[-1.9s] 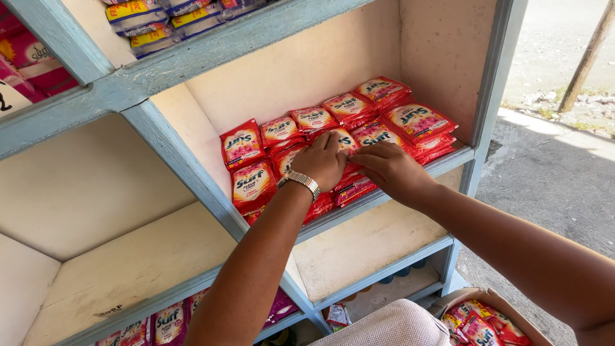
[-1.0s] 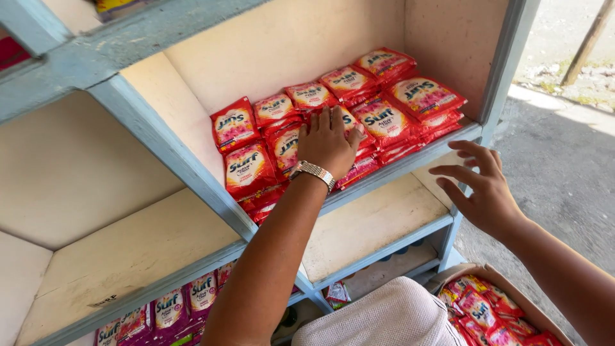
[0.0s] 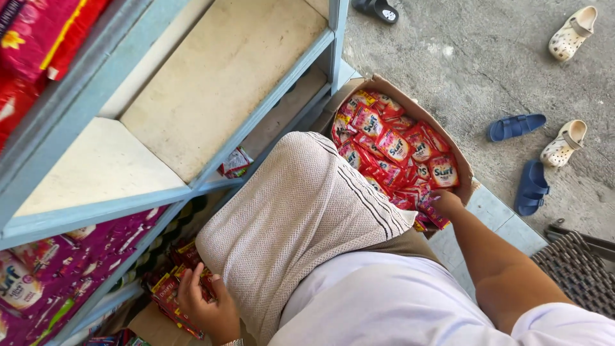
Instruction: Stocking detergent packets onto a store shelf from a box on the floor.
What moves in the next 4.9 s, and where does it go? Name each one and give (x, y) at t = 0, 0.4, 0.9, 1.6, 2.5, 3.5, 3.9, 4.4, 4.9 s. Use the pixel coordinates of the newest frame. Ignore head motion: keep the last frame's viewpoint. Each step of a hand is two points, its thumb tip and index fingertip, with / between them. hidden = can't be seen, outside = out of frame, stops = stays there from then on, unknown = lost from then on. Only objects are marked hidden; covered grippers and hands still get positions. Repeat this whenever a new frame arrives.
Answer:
red Surf detergent sachet strip: hidden hidden hidden hidden (409, 110) (232, 256) (198, 290) (175, 290) (186, 234)
left hand: (215, 274)/(200, 265) (242, 251)/(235, 241) (246, 256)/(238, 245) (246, 255)/(238, 245) (250, 247)/(246, 240) (213, 276)/(188, 268) (178, 280)/(159, 274) (155, 304)/(157, 247) (243, 259)/(249, 223)
right hand: (427, 202)/(429, 197) (391, 179)/(391, 172) (373, 181)/(362, 169) (389, 159)/(382, 166) (426, 102)/(423, 90) (253, 227)/(226, 206) (215, 249)/(198, 226) (124, 300)/(118, 283) (59, 233)/(53, 215)

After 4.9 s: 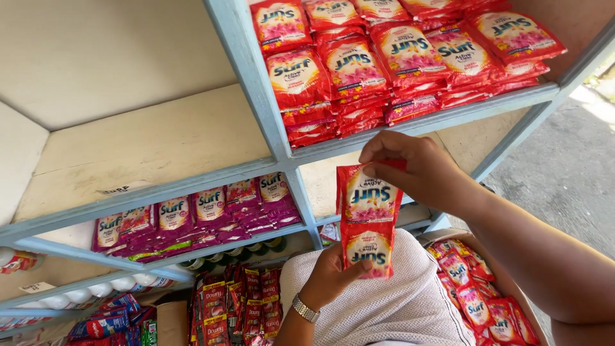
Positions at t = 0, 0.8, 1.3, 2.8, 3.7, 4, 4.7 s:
red Surf detergent sachet strip: (369, 217) (348, 244) (351, 248) (363, 266) (383, 244) (404, 215) (462, 51)
left hand: (368, 262)/(370, 248) (336, 242)/(342, 232) (339, 243)/(345, 233) (335, 255)/(342, 253) (362, 233)/(362, 216) (391, 194)/(387, 166) (466, 15)/outside
right hand: (369, 171)/(368, 165) (383, 279)/(381, 266) (373, 265)/(365, 248) (387, 271)/(378, 261) (419, 252)/(406, 242) (443, 233)/(429, 214) (486, 93)/(484, 61)

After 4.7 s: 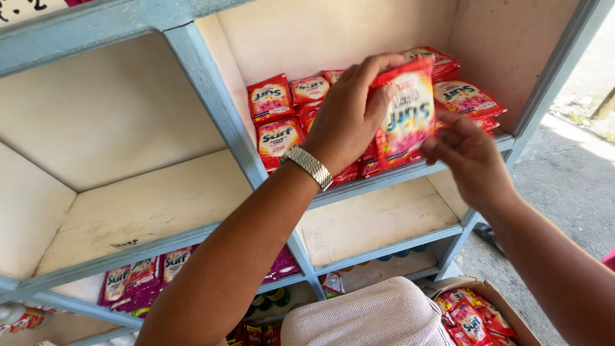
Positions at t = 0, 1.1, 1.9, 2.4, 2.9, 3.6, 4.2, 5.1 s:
red Surf detergent sachet strip: (406, 111) (425, 103) (422, 101) (402, 111) stops
left hand: (392, 91)/(398, 61) (408, 88)/(403, 77) (416, 104)/(412, 91) (393, 204)/(399, 177) (283, 305)/(280, 290) (304, 332)/(301, 321) (309, 331)/(306, 320) (308, 324)/(305, 316)
right hand: (432, 141)/(428, 118) (448, 104)/(442, 99) (418, 124)/(420, 98) (437, 127)/(439, 95) (521, 223)/(539, 209) outside/(478, 345) (455, 344)/(456, 320) (487, 297)/(483, 291)

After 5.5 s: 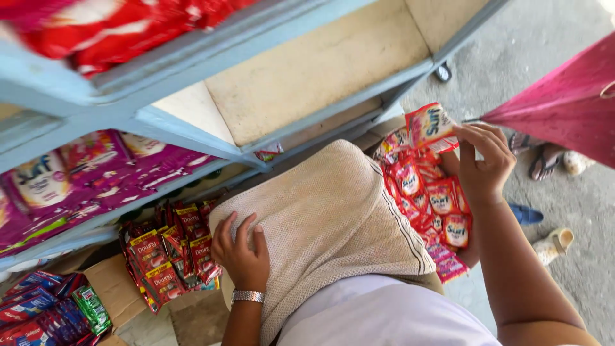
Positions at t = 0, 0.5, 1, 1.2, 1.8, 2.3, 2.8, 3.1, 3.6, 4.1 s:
red Surf detergent sachet strip: (425, 128) (341, 204) (308, 214) (312, 204) (292, 218) (294, 206) (312, 214) (304, 209) (310, 240) (274, 227)
left hand: (258, 228)/(253, 219) (282, 210)/(307, 199) (280, 222)/(284, 207) (286, 216)/(286, 201) (273, 222)/(251, 186) (282, 219)/(259, 184) (287, 214)/(282, 201) (287, 211)/(285, 199) (268, 204)/(306, 208) (228, 181)/(238, 167)
right hand: (466, 136)/(465, 126) (388, 176)/(378, 188) (339, 208)/(335, 215) (352, 185)/(333, 175) (305, 203)/(299, 192) (309, 205)/(306, 187) (319, 203)/(315, 193) (315, 203)/(306, 192) (316, 288)/(307, 283) (318, 321)/(307, 311)

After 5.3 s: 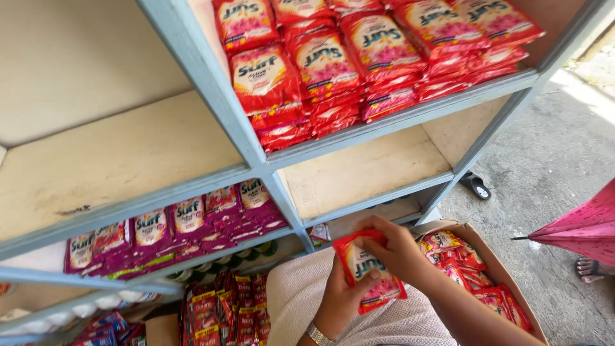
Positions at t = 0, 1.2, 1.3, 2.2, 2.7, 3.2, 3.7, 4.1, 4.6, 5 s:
red Surf detergent sachet strip: (370, 270) (364, 269) (361, 259) (463, 57) outside (479, 15) (482, 20) (477, 21) hidden hidden
left hand: (377, 273)/(360, 240) (353, 259)/(349, 254) (357, 259)/(351, 250) (429, 56)/(414, 35) outside (474, 2)/outside (487, 19)/outside (486, 17)/outside (437, 177)/(445, 144) (330, 249)/(329, 231)
right hand: (360, 242)/(359, 230) (372, 263)/(360, 257) (373, 260)/(363, 249) (489, 83)/(475, 49) outside (494, 1)/outside outside outside/(484, 3) (509, 104)/(525, 75) (473, 218)/(477, 204)

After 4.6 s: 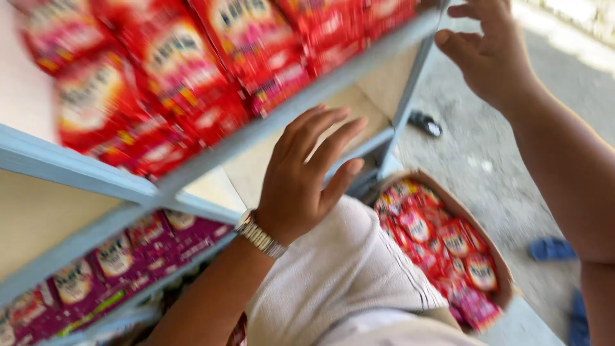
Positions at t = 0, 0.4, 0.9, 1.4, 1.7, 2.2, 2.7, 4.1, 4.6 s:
left hand: (359, 160)/(357, 119) (288, 247)/(282, 228) (267, 256)/(261, 242) (270, 262)/(264, 251) (271, 260)/(265, 249) (274, 258)/(268, 248) stops
right hand: (435, 40)/outside (433, 167)/(436, 151) (415, 220)/(414, 212) (396, 245)/(398, 235) (390, 248)/(396, 237) (387, 248)/(389, 237) (384, 250)/(381, 243) (394, 257)/(402, 247) (394, 253)/(398, 254)

